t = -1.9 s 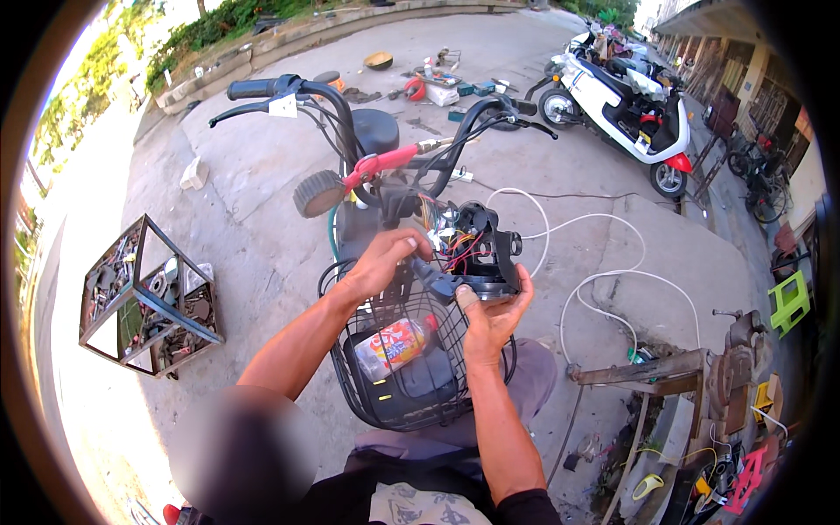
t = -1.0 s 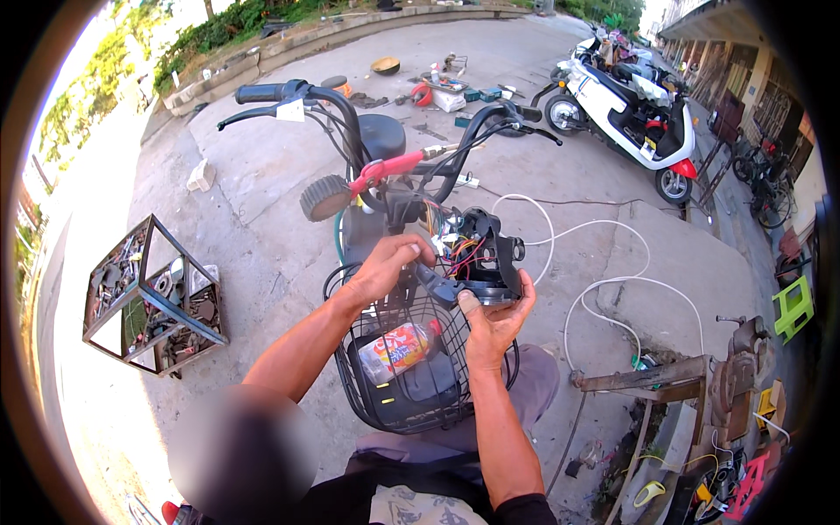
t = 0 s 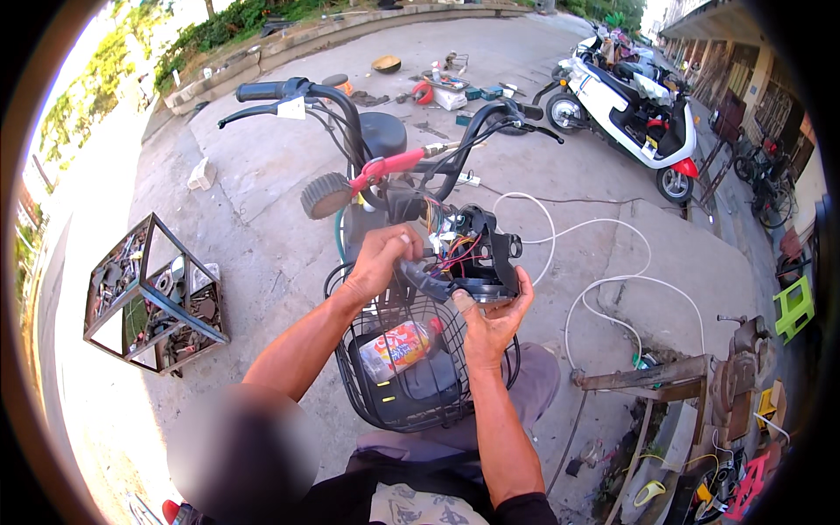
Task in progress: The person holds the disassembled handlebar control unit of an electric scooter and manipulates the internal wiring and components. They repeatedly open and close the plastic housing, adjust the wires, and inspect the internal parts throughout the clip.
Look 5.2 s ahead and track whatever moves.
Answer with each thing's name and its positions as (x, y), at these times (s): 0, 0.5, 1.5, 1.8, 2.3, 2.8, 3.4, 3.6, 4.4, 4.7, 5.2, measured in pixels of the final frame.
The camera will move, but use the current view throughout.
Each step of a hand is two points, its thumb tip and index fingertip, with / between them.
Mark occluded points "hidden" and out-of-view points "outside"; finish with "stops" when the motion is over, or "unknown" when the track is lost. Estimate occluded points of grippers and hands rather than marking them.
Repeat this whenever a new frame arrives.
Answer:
black plastic control unit housing with wires: (472, 257) (471, 257) (471, 256) (471, 257) (472, 258) (480, 257) (473, 256) (476, 256) (477, 232) (469, 232) (466, 232)
left hand: (406, 242)/(406, 261) (410, 239)/(406, 259) (411, 243)/(407, 260) (411, 243)/(407, 261) (414, 246)/(410, 260) (421, 257)/(419, 262) (434, 260)/(433, 248) (429, 251)/(423, 224) (448, 249)/(455, 207) (443, 252)/(455, 207) (438, 245)/(441, 202)
right hand: (455, 296)/(518, 268) (454, 295)/(516, 268) (455, 296)/(516, 267) (457, 296)/(516, 267) (462, 296)/(517, 268) (464, 295)/(525, 270) (450, 298)/(515, 268) (455, 295)/(518, 267) (456, 259)/(515, 237) (441, 265)/(508, 238) (436, 272)/(503, 239)

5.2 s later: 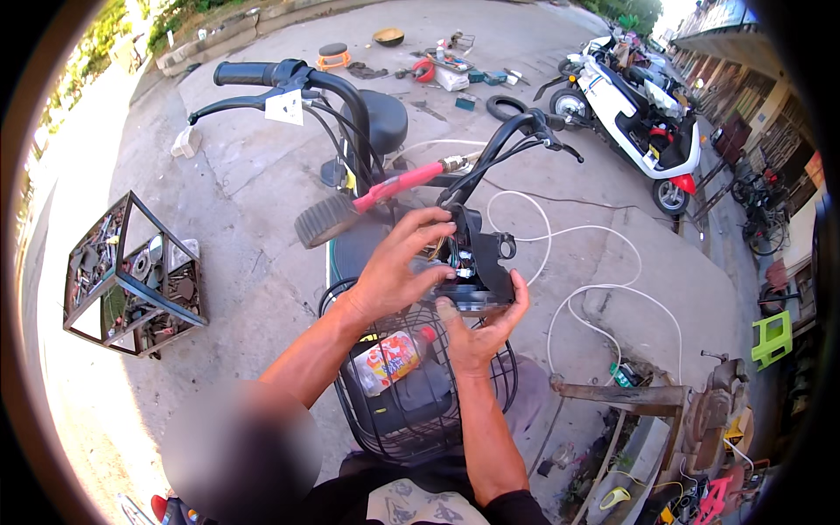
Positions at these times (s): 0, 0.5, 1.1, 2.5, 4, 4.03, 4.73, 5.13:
left hand: (444, 273)/(455, 228) (434, 253)/(450, 227) (434, 254)/(445, 235) (446, 277)/(471, 254) (439, 285)/(462, 265) (439, 285)/(462, 265) (446, 262)/(444, 235) (420, 238)/(429, 234)
right hand: (440, 302)/(516, 273) (443, 296)/(514, 264) (458, 292)/(514, 258) (473, 289)/(521, 262) (448, 293)/(517, 269) (447, 293)/(517, 269) (470, 297)/(525, 269) (486, 294)/(528, 266)

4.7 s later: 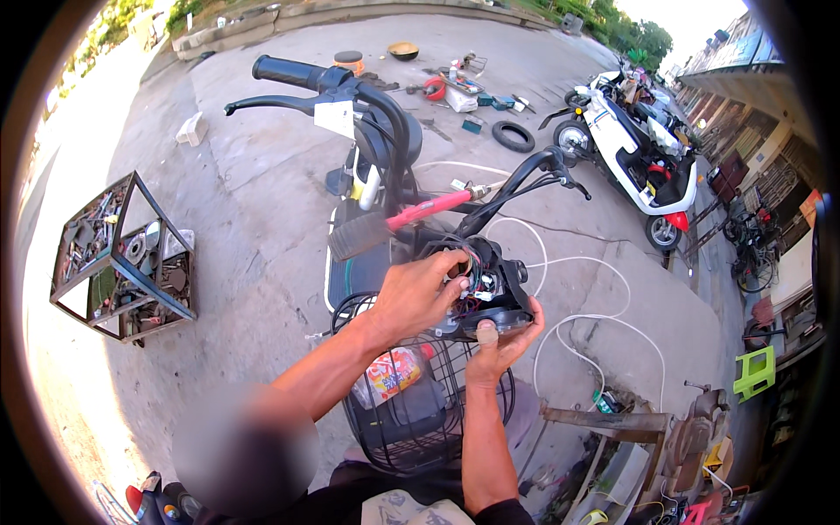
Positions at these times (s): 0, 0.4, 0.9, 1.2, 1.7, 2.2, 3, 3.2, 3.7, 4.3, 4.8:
black plastic control unit housing with wires: (492, 286) (493, 286) (495, 290) (495, 293) (496, 296) (496, 297) (497, 298) (497, 298) (510, 299) (498, 301) (484, 306)
left hand: (463, 284)/(463, 259) (439, 259)/(446, 256) (439, 258)/(443, 240) (443, 263)/(450, 235) (444, 266)/(450, 238) (444, 266)/(451, 240) (442, 266)/(449, 238) (443, 267)/(449, 238) (450, 273)/(451, 239) (456, 275)/(455, 236) (453, 281)/(457, 237)
right hand: (484, 319)/(533, 296) (498, 317)/(535, 294) (500, 321)/(535, 298) (499, 325)/(536, 300) (491, 326)/(537, 302) (492, 326)/(537, 302) (492, 328)/(539, 303) (492, 330)/(539, 304) (479, 336)/(553, 319) (469, 335)/(515, 332) (458, 343)/(472, 342)

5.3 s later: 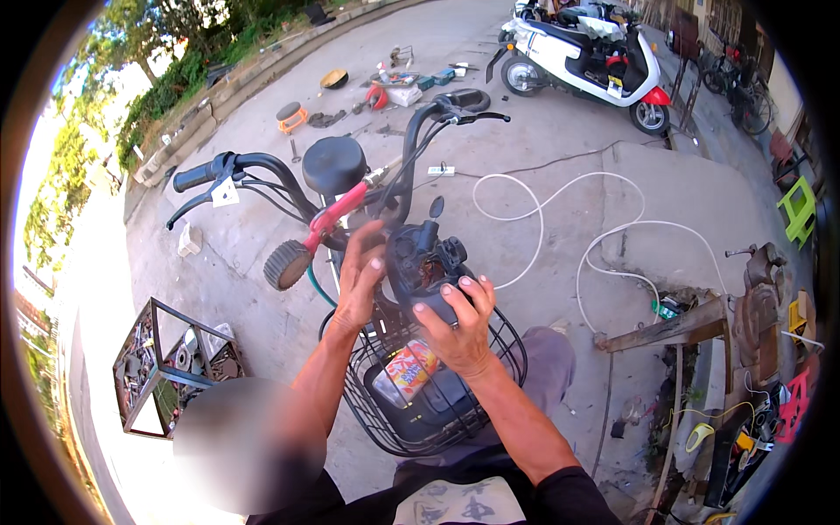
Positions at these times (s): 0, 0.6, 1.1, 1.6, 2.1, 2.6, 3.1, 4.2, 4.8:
black plastic control unit housing with wires: (425, 269) (430, 267) (445, 262) (458, 259) stops
left hand: (381, 256)/(378, 222) (379, 251)/(376, 219) (379, 249)/(379, 219) (385, 250)/(392, 256) (418, 284)/(416, 262) (425, 309)/(420, 269) (420, 308)/(408, 277) (421, 284)/(422, 277) (417, 283)/(421, 274)
right hand: (424, 313)/(416, 311) (434, 314)/(430, 305) (441, 305)/(468, 277) (448, 296)/(504, 253) (470, 287)/(514, 253) (482, 280)/(512, 252) (480, 281)/(510, 253) stops

